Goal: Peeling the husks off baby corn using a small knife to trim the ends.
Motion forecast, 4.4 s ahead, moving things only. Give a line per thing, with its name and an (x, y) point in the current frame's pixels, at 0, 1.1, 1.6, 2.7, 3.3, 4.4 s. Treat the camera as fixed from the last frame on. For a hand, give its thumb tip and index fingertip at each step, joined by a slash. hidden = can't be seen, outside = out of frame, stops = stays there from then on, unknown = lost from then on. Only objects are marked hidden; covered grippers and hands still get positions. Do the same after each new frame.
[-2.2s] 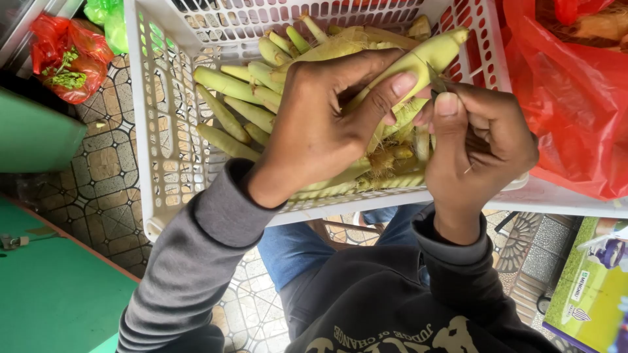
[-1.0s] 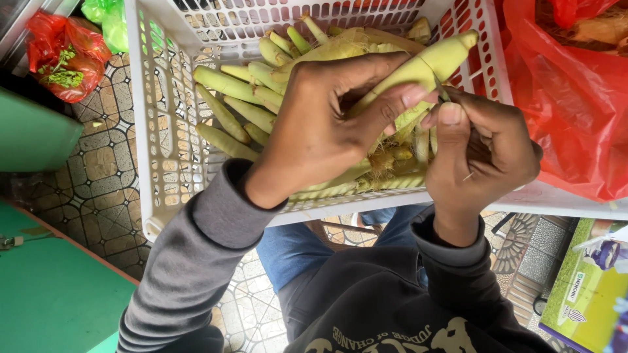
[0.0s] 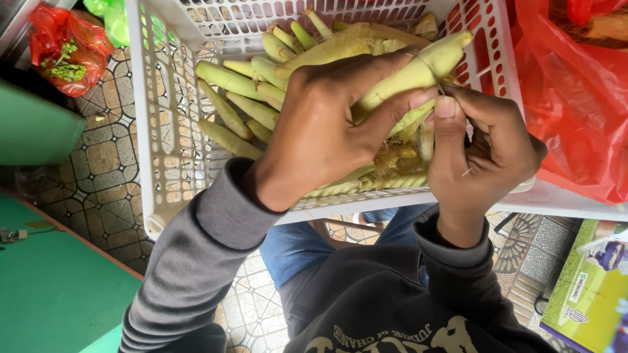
small baby corn ear: (410, 76) (415, 68) (411, 69) (414, 63) (422, 66) (416, 64)
black utility knife: (442, 90) (472, 127) (467, 130) (463, 129) (459, 129) (467, 130)
left hand: (419, 104)/(413, 52) (429, 102)/(423, 41) (414, 98)/(416, 41) (413, 76)/(417, 40) (410, 76)/(425, 47) (422, 88)/(421, 55)
right hand: (447, 100)/(453, 94) (452, 99)/(455, 85) (443, 97)/(451, 83) (449, 98)/(448, 79) (450, 103)/(447, 87) (452, 98)/(455, 84)

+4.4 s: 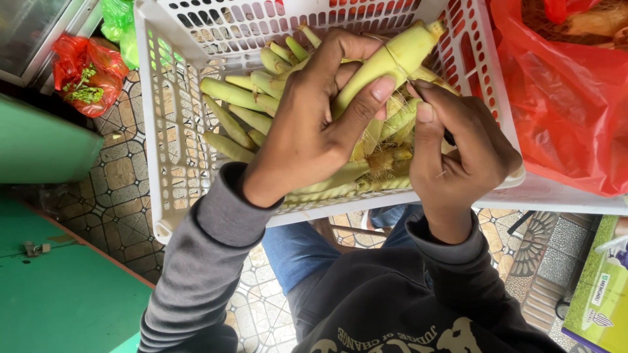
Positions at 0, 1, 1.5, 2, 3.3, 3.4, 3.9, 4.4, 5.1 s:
small baby corn ear: (385, 69) (356, 42) (354, 50) (355, 50) (312, 38) (301, 37) (391, 103) (416, 115) (405, 104)
black utility knife: (442, 127) (454, 104) (392, 73) (395, 72) (378, 126) (375, 129) (482, 106) (490, 96) (468, 99)
left hand: (392, 90)/(390, 61) (349, 63)/(358, 19) (357, 71)/(362, 15) (362, 75)/(360, 21) (304, 42)/outside (287, 36)/outside (376, 111)/(394, 50) (396, 134)/(397, 87) (394, 136)/(378, 88)
right hand: (426, 98)/(427, 86) (467, 113)/(475, 101) (403, 88)/(403, 74) (403, 85)/(403, 71) (368, 111)/(364, 103) (358, 114)/(360, 106) (435, 87)/outside (453, 70)/(421, 68) (440, 95)/(402, 73)

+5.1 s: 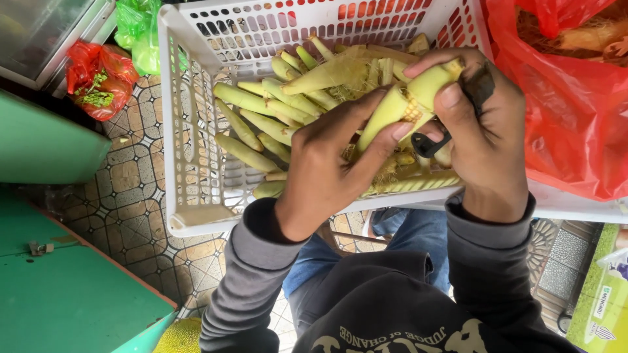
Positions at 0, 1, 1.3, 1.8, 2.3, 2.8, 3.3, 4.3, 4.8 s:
small baby corn ear: (412, 103) (429, 87) (457, 70) (439, 93) (440, 91) (475, 74) (566, 45) (487, 86) (466, 79)
black utility knife: (469, 98) (481, 101) (516, 86) (502, 89) (512, 91) (522, 91) (566, 85) (550, 87) (525, 92)
piece of corn husk: hidden (365, 93) (387, 97) (391, 105) (378, 84) (384, 81) (314, 87) (402, 113) (400, 91)
left hand: (401, 133)/(387, 89) (403, 100)/(391, 70) (410, 100)/(408, 66) (390, 99)/(401, 93) (415, 76)/(433, 88) (425, 99)/(421, 88) (352, 93)/(342, 114) (438, 96)/(432, 121) (430, 101)/(417, 115)
right hand: (444, 93)/(409, 75) (433, 93)/(431, 48) (475, 74)/(476, 40) (479, 73)/(466, 55) (498, 70)/(463, 34) (511, 54)/(499, 31) outside/(612, 13) (548, 73)/(518, 29) (521, 63)/(484, 48)

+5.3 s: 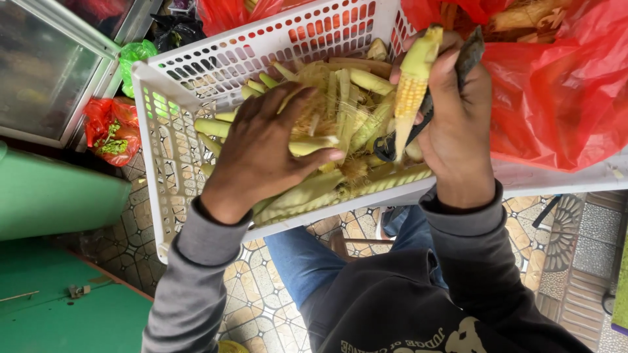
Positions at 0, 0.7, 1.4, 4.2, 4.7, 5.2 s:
small baby corn ear: (412, 88) (393, 99) (401, 89) hidden hidden hidden
black utility knife: (451, 83) (439, 91) (428, 100) hidden hidden (402, 28)
white plastic basket of corn: (294, 132) (294, 132) (294, 132) hidden hidden (317, 123)
left hand: (341, 152)/(315, 86) (367, 81)/(367, 74) (362, 110)/(376, 127) unknown
right hand: (446, 60)/(412, 54) (428, 84)/(414, 64) (443, 58)/(412, 44) unknown

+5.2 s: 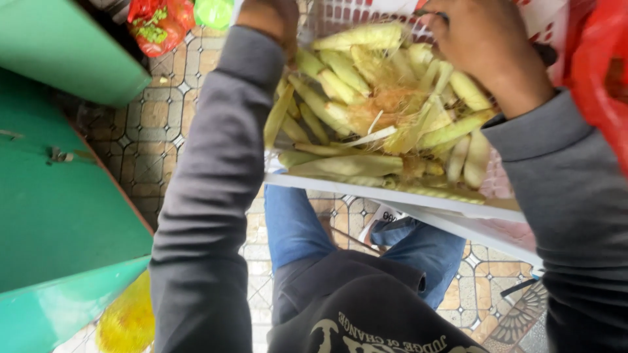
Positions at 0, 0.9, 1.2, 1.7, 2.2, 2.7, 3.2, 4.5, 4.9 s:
black utility knife: (540, 51) (536, 45) outside outside outside outside outside outside outside
white plastic basket of corn: (397, 103) (388, 96) (382, 92) stops
left hand: (302, 54)/(288, 36) outside (420, 1)/outside outside (419, 7)/outside outside outside outside (434, 1)/outside
right hand: (426, 17)/(425, 7) (438, 10)/(429, 11) outside outside (444, 2)/outside outside outside outside outside

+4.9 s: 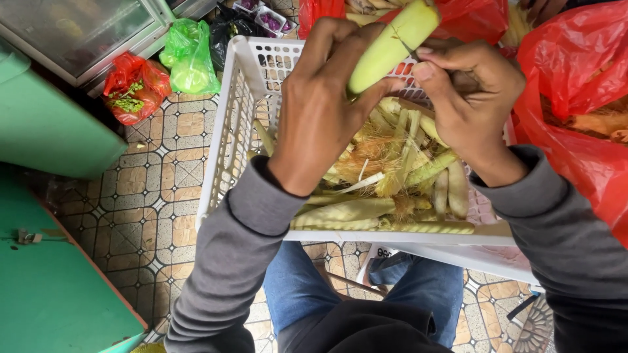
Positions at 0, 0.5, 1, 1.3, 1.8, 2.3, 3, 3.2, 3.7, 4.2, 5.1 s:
black utility knife: (414, 55) (415, 55) (417, 55) (416, 60) (418, 55) (414, 53) (438, 31) (422, 43) (409, 48) (409, 46) (417, 48)
thick pale green baby corn ear: (391, 49) (391, 48) (392, 50) (390, 53) (391, 49) (388, 50) (386, 36) (384, 42) (385, 41) (383, 44) (398, 39)
left hand: (404, 81)/(378, 24) (403, 85)/(379, 23) (410, 81)/(378, 32) (400, 74)/(382, 29) (399, 65)/(378, 27) (402, 68)/(376, 29) (409, 69)/(378, 28) (408, 75)/(367, 37) (407, 74)/(374, 33) (409, 75)/(374, 36) (379, 57)/(383, 36)
right hand: (422, 65)/(430, 61) (421, 65)/(430, 61) (423, 65)/(434, 61) (422, 70)/(432, 63) (424, 65)/(432, 56) (424, 63)/(428, 55) (444, 42)/(450, 46) (426, 53)/(430, 48) (419, 57)/(428, 56) stops

